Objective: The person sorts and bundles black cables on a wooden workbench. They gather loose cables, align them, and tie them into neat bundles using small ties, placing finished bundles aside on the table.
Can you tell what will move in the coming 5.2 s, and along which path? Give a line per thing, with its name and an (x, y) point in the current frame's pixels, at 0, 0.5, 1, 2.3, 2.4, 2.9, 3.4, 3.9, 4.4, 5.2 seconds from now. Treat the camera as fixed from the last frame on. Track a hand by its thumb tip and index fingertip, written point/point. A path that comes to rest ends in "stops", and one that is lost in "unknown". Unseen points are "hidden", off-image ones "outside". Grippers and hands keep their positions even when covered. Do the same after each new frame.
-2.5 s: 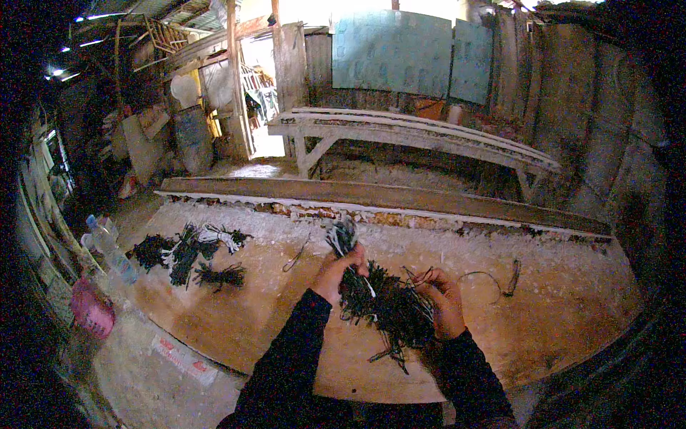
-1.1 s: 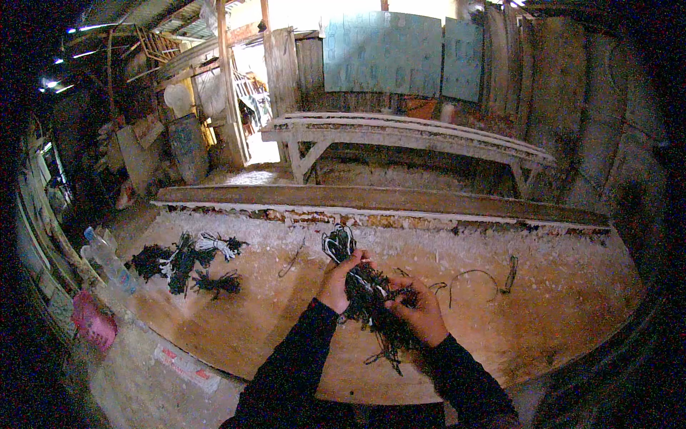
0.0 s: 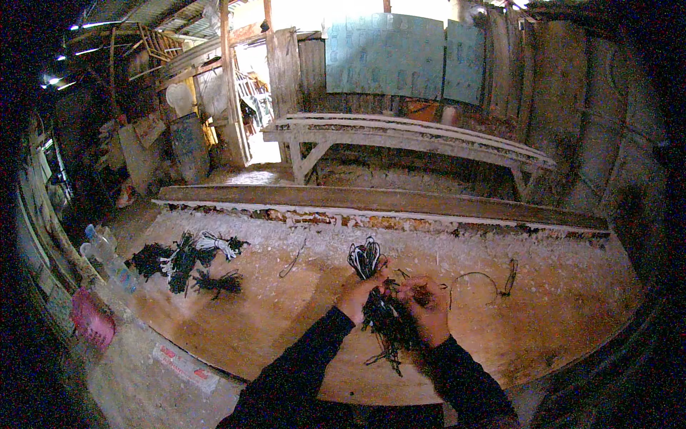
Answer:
bundle of black and white cables: (368, 268) (369, 269) (340, 253) (368, 272) (377, 276) (390, 285) (353, 263) (340, 255) (363, 267) (384, 280)
left hand: (384, 270)/(387, 270) (382, 270)/(383, 271) (346, 251)/(352, 253) (381, 274)/(388, 273) (392, 280)/(396, 277) (406, 304)/(404, 287) (368, 265)/(367, 264) (355, 254)/(352, 254) (381, 275)/(381, 272) (405, 289)/(402, 287)
right hand: (402, 293)/(407, 285) (400, 301)/(397, 292) (396, 315)/(388, 303) (412, 285)/(415, 282) (411, 285)/(415, 285) (405, 292)/(408, 292) (411, 285)/(414, 280) (412, 295)/(416, 282) (414, 285)/(419, 284) (401, 293)/(410, 294)

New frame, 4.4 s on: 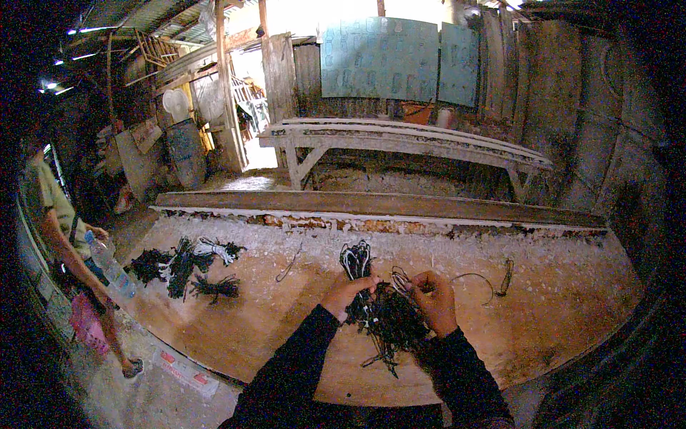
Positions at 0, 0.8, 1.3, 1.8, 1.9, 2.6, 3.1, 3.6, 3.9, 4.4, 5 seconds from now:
bundle of black and white cables: (358, 270) (379, 282) (361, 271) (353, 268) (353, 266) (363, 275) (357, 273) (328, 258) (337, 261) (371, 281) (345, 265)
left hand: (376, 277)/(377, 275) (400, 291)/(397, 289) (374, 272)/(378, 279) (365, 264)/(369, 269) (365, 264)/(369, 270) (383, 278)/(384, 281) (377, 275)/(378, 275) (341, 253)/(344, 255) (352, 258)/(355, 259) (387, 282)/(397, 282) (358, 261)/(359, 272)
right hand: (410, 288)/(414, 286) (396, 295)/(405, 296) (394, 294)/(400, 283) (399, 292)/(400, 288) (401, 289)/(401, 288) (400, 292)/(401, 288) (386, 305)/(383, 295) (393, 319)/(394, 306) (411, 297)/(414, 292) (402, 300)/(397, 287) (421, 283)/(419, 275)

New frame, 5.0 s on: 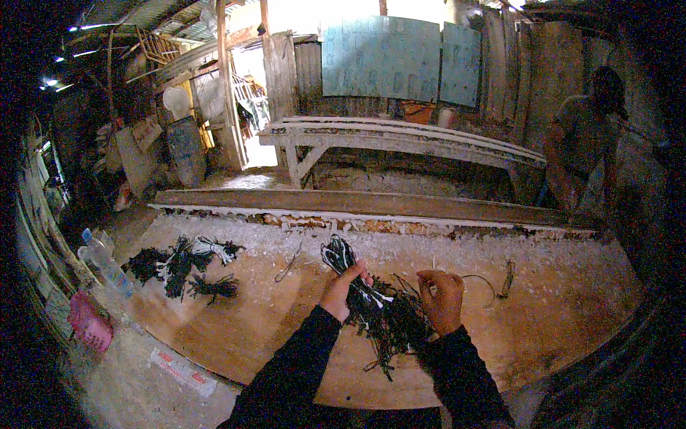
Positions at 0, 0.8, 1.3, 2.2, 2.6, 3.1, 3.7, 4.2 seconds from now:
bundle of black and white cables: (345, 266) (352, 272) (356, 273) (339, 269) (332, 264) (337, 265) (366, 279) (362, 278)
single black looped cable: (407, 286) (411, 287) (414, 264) hidden hidden hidden hidden hidden
left hand: (359, 262)/(360, 274) (367, 272)/(367, 273) (369, 270)/(374, 274) (352, 263)/(354, 272) (336, 250)/(342, 263) (348, 258)/(352, 262) (381, 282)/(384, 282) (376, 280)/(378, 282)
right hand: (422, 285)/(420, 276) (408, 303)/(408, 293) (418, 283)/(417, 269) (408, 291)/(407, 283) (405, 291)/(401, 285) (399, 322)/(404, 309) (402, 304)/(399, 298) (406, 303)/(395, 292)

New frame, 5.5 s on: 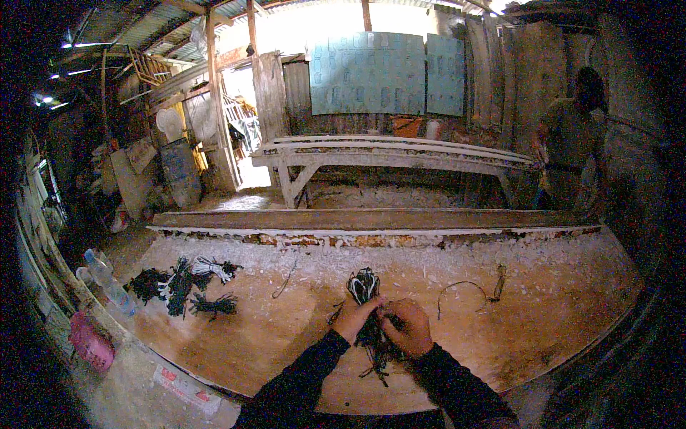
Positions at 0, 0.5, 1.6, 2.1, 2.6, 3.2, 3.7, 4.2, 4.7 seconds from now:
bundle of black and white cables: (366, 294) (370, 299) (383, 296) (390, 296) stops
left hand: (381, 299)/(381, 301) (354, 293)/(374, 292) (366, 294)/(375, 295) (379, 300)/(381, 294) (379, 304)/(381, 292) (382, 310)/(385, 298) (379, 303)/(387, 292) (384, 302)/(386, 282) (384, 304)/(387, 278)
right hand: (383, 321)/(382, 312) (378, 330)/(373, 319) (380, 320)/(375, 313) (391, 315)/(386, 305) (392, 312)/(389, 306) (396, 307)/(391, 302) (396, 308)/(394, 302) stops

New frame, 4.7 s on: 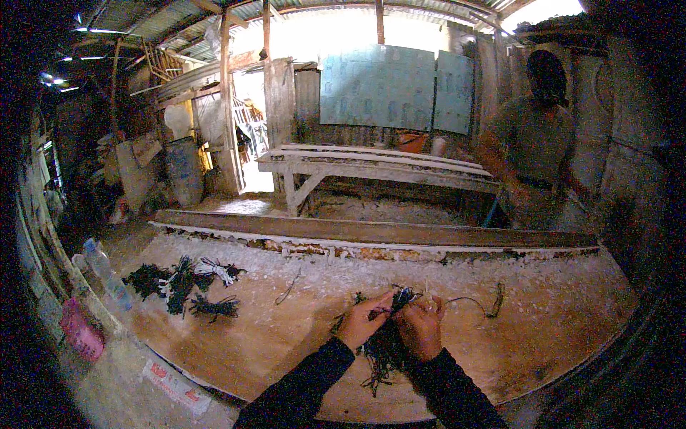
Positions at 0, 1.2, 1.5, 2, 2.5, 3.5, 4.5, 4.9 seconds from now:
bundle of black and white cables: (397, 306) (395, 310) (393, 314) (393, 326) (392, 328) (392, 313) (500, 325) (503, 337)
left hand: (386, 315)/(392, 290) (380, 315)/(392, 304) (380, 313)/(387, 305) (381, 315)/(387, 306) (381, 314)/(385, 307) (384, 316)/(394, 309) (183, 283)/(175, 272) (165, 301)/(156, 281)
right hand: (400, 320)/(399, 318) (396, 323)/(395, 309) (393, 323)/(393, 311) (390, 321)/(395, 314) (387, 322)/(395, 318) (394, 322)/(400, 312) (506, 314)/(512, 307) (513, 333)/(519, 326)

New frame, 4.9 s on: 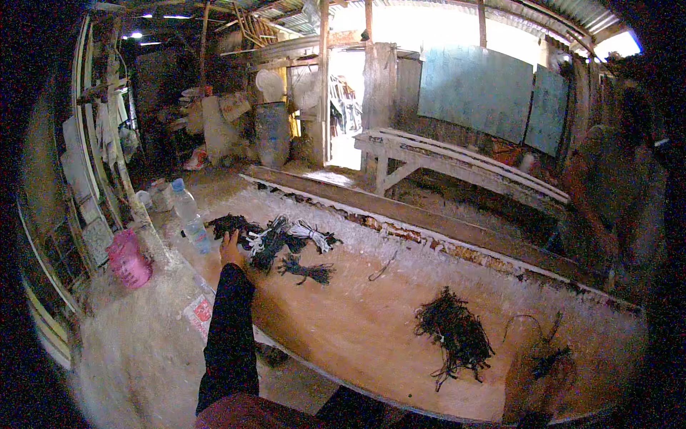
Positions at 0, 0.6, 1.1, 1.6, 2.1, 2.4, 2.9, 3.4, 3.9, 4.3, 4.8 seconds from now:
left hand: (241, 252)/(237, 232) (242, 243)/(236, 238) (239, 242)/(235, 244) (236, 246)/(231, 246) (235, 245)/(233, 247) (239, 242)/(236, 242) (242, 242)/(237, 243) (228, 246)/(226, 246) (225, 248)/(232, 248) (432, 304)/(439, 299) (454, 318)/(459, 306)
right hand: (558, 361)/(564, 356) (537, 355)/(541, 348) (522, 360)/(524, 352) (521, 357)/(529, 347) (517, 352)/(518, 348) (517, 353)/(517, 351) (514, 353)/(516, 350) (512, 352)/(515, 348) (507, 349)/(511, 346) (447, 317)/(456, 300) (464, 319)/(470, 306)

